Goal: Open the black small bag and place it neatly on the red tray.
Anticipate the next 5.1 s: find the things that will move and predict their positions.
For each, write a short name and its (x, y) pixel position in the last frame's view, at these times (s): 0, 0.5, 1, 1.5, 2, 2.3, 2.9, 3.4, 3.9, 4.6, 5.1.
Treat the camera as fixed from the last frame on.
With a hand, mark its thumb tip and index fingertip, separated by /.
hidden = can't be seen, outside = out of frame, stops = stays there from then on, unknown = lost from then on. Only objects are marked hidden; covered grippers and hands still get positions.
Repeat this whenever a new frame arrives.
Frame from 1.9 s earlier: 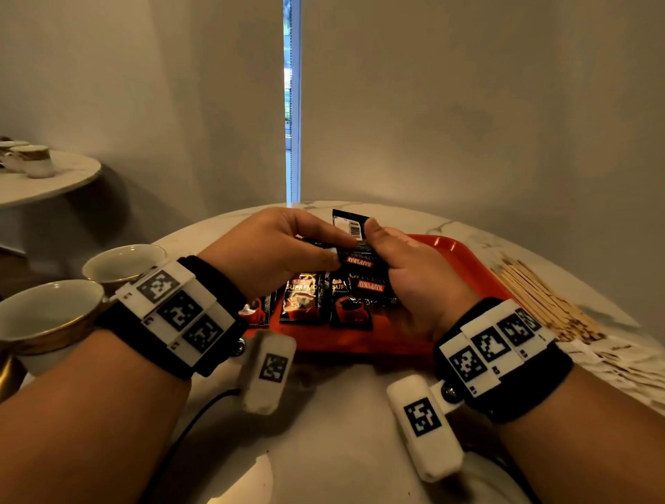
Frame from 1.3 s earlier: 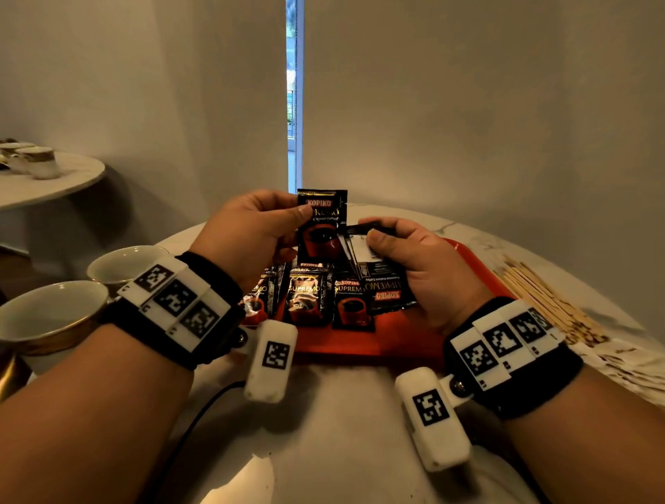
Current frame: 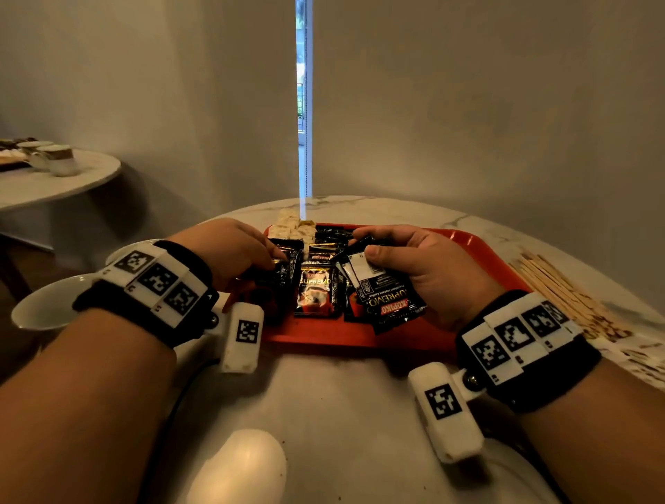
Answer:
black Kopiko coffee sachet: (269, 291) (262, 293) (278, 307) stops
black Kopiko coffee sachet: hidden hidden hidden hidden (372, 241) (397, 234) (390, 203) (365, 212) (352, 219) (316, 279) (322, 300)
bunch of black Kopiko sachets: (382, 289) (379, 291) (377, 286) (378, 267) (368, 267) (367, 283) (366, 288) (356, 271) (361, 279) (412, 270) (409, 271)
left hand: (268, 268)/(284, 263) (263, 267)/(279, 259) (272, 251)/(285, 241) (357, 253)/(357, 235) (349, 245)/(351, 230) (350, 263)/(359, 245) (354, 266)/(362, 228) (343, 251)/(356, 238) (335, 222)/(342, 210) (301, 259)/(317, 247) (301, 273)/(318, 266)
right hand: (368, 256)/(355, 240) (367, 258)/(352, 240) (365, 254)/(353, 240) (368, 236)/(361, 232) (371, 241)/(373, 231) (396, 226)/(411, 227) (395, 213)/(385, 211) (364, 245)/(357, 224) (355, 265)/(344, 251) (407, 258)/(408, 248) (405, 260)/(405, 250)

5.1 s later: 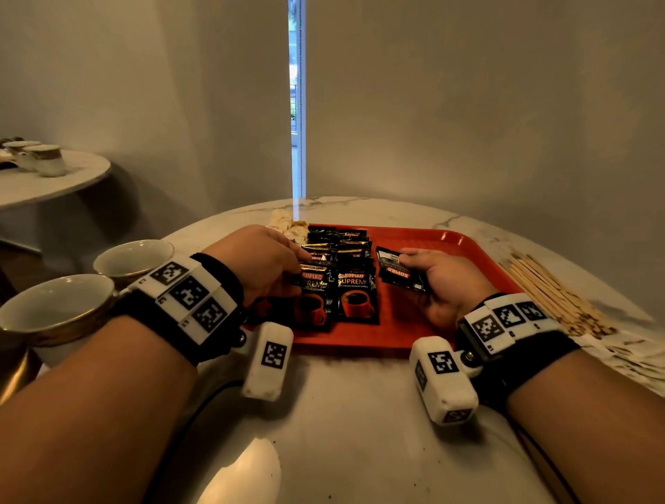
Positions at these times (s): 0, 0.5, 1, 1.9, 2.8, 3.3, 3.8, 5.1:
black Kopiko coffee sachet: hidden hidden hidden hidden (357, 250) (374, 253) (355, 295) (352, 307)
bunch of black Kopiko sachets: (401, 270) (401, 270) (401, 270) (369, 268) (349, 236) (311, 212) (306, 212) (334, 217)
left hand: (293, 273)/(310, 266) (302, 250)/(307, 249) (321, 279)/(329, 293) (351, 264)/(362, 248) (332, 248)/(347, 214) (294, 233)/(302, 207) (291, 230)/(298, 206) (311, 238)/(322, 211)
right hand: (397, 260)/(396, 250) (397, 259)/(396, 249) (396, 259)/(397, 250) (367, 244)/(368, 233) (371, 246)/(359, 231) (384, 251)/(385, 235) (367, 285)/(366, 272) (373, 257)/(368, 222)

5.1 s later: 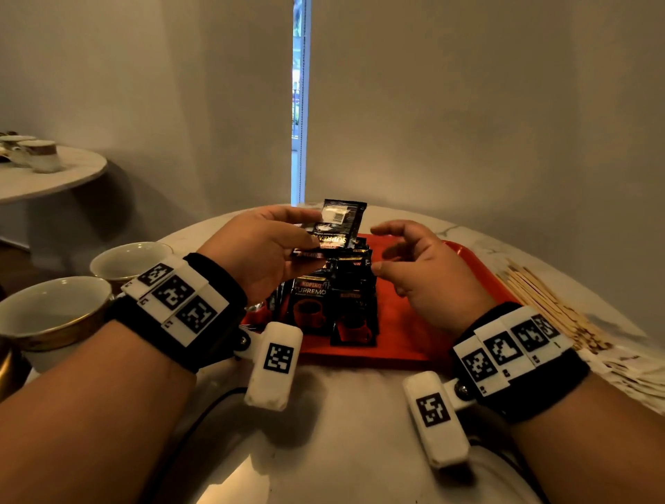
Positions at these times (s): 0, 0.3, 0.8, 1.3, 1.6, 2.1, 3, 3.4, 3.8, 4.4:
black Kopiko coffee sachet: hidden hidden (361, 242) (363, 221) (354, 216) (350, 224) (305, 291) (302, 308) (305, 309) (308, 313)
bunch of black Kopiko sachets: (338, 225) (352, 229) (334, 261) (355, 266) (353, 255) (356, 255) (403, 266) (401, 270) stops
left hand: (315, 245)/(326, 219) (326, 249)/(339, 228) (319, 248)/(340, 240) (340, 258)/(347, 249) (338, 251)/(339, 240) (316, 213)/(318, 233) (285, 272)/(303, 264) (292, 282)/(304, 278) (293, 282)/(304, 274) (302, 282)/(309, 275)
right hand: (376, 266)/(372, 231) (376, 244)/(389, 212) (381, 241)/(381, 233) (376, 248)/(369, 239) (376, 234)/(354, 236) (358, 261)/(345, 252) (404, 263)/(404, 256) (399, 266)/(398, 260) stops

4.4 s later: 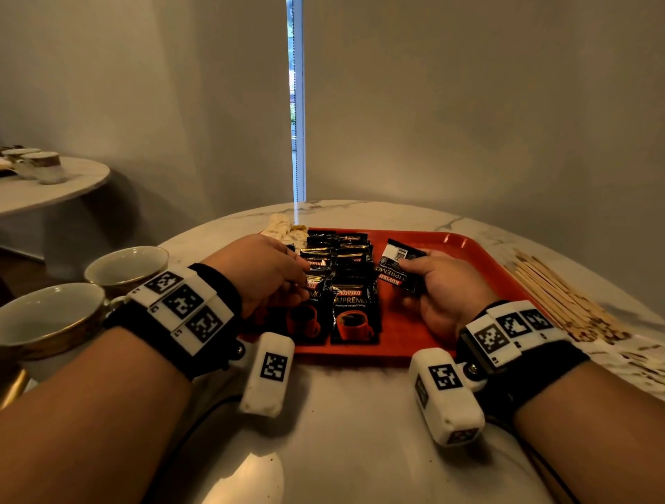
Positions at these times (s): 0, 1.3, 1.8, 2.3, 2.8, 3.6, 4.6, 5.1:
bunch of black Kopiko sachets: (400, 266) (402, 265) (372, 259) (347, 261) (344, 267) (259, 287) (256, 304) (257, 305)
left hand: (300, 281)/(307, 274) (302, 257)/(312, 254) (349, 257)/(355, 249) (346, 242)/(343, 246) (335, 241)/(338, 243) (250, 246)/(264, 246) (241, 272)/(259, 272) (274, 225)/(274, 230)
right hand: (398, 262)/(402, 257) (398, 258)/(401, 252) (367, 245)/(357, 249) (361, 242)/(358, 235) (363, 247)/(363, 238) (373, 250)/(368, 243) (383, 259)/(380, 259) (391, 235)/(390, 246)

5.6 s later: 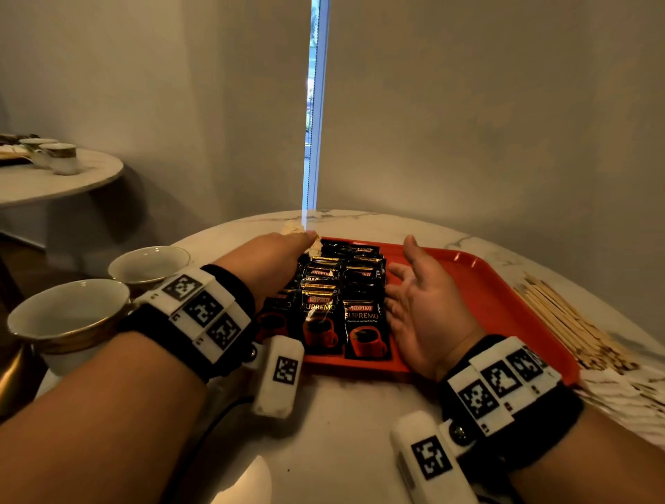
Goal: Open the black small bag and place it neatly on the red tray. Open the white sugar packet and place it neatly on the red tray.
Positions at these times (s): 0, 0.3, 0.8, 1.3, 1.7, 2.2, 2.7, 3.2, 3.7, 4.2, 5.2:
bunch of white sugar packets: (627, 400) (627, 400) (627, 400) (627, 400) (627, 400) (627, 400) (627, 400) (627, 400) (627, 400) (660, 443) (639, 437)
left hand: (287, 242)/(303, 220) (290, 251)/(312, 233) (294, 239)/(295, 223) (285, 182)/(291, 198) (280, 196)/(291, 199) (276, 191)/(286, 200) (281, 190)/(291, 201) (306, 222)/(312, 207) (406, 239)/(412, 214) (462, 279)/(463, 265) (455, 265)/(462, 278)
right hand: (407, 243)/(378, 267) (393, 249)/(359, 276) (416, 237)/(381, 261) (409, 211)/(401, 258) (393, 207)/(394, 254) (390, 205)/(396, 247) (373, 203)/(378, 244) (460, 269)/(455, 263) outside/(657, 365) outside/(603, 376) (660, 470)/(630, 417)

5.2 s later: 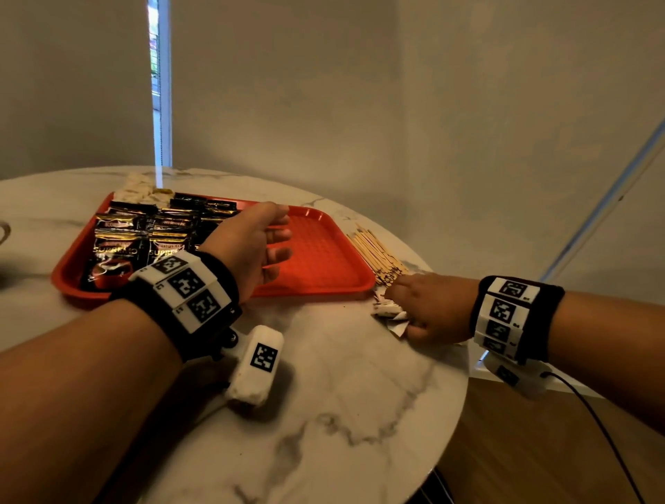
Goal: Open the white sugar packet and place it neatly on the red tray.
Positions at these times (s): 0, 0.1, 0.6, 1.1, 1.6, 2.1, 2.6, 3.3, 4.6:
bunch of white sugar packets: (395, 311) (395, 311) (391, 306) (383, 313) (316, 218) (292, 207) (291, 217) (227, 191) (195, 174)
white sugar packet: (448, 335) (448, 335) (448, 335) (448, 335) (448, 335) (448, 335) (448, 335) hidden (232, 159)
left hand: (285, 206)/(291, 217) (284, 206)/(290, 217) (284, 205)/(292, 220) (310, 217)/(313, 235) (303, 173)/(364, 210) (284, 180)/(317, 187) (279, 167)/(318, 195) (222, 177)/(229, 159) (222, 150)/(218, 144)
right hand: (401, 324)/(397, 304) (403, 331)/(392, 302) (404, 317)/(391, 299) (379, 332)/(376, 310) (303, 223)/(324, 205) (272, 233)/(290, 189) (272, 246)/(269, 184) (284, 230)/(284, 250) (232, 162)/(229, 168)

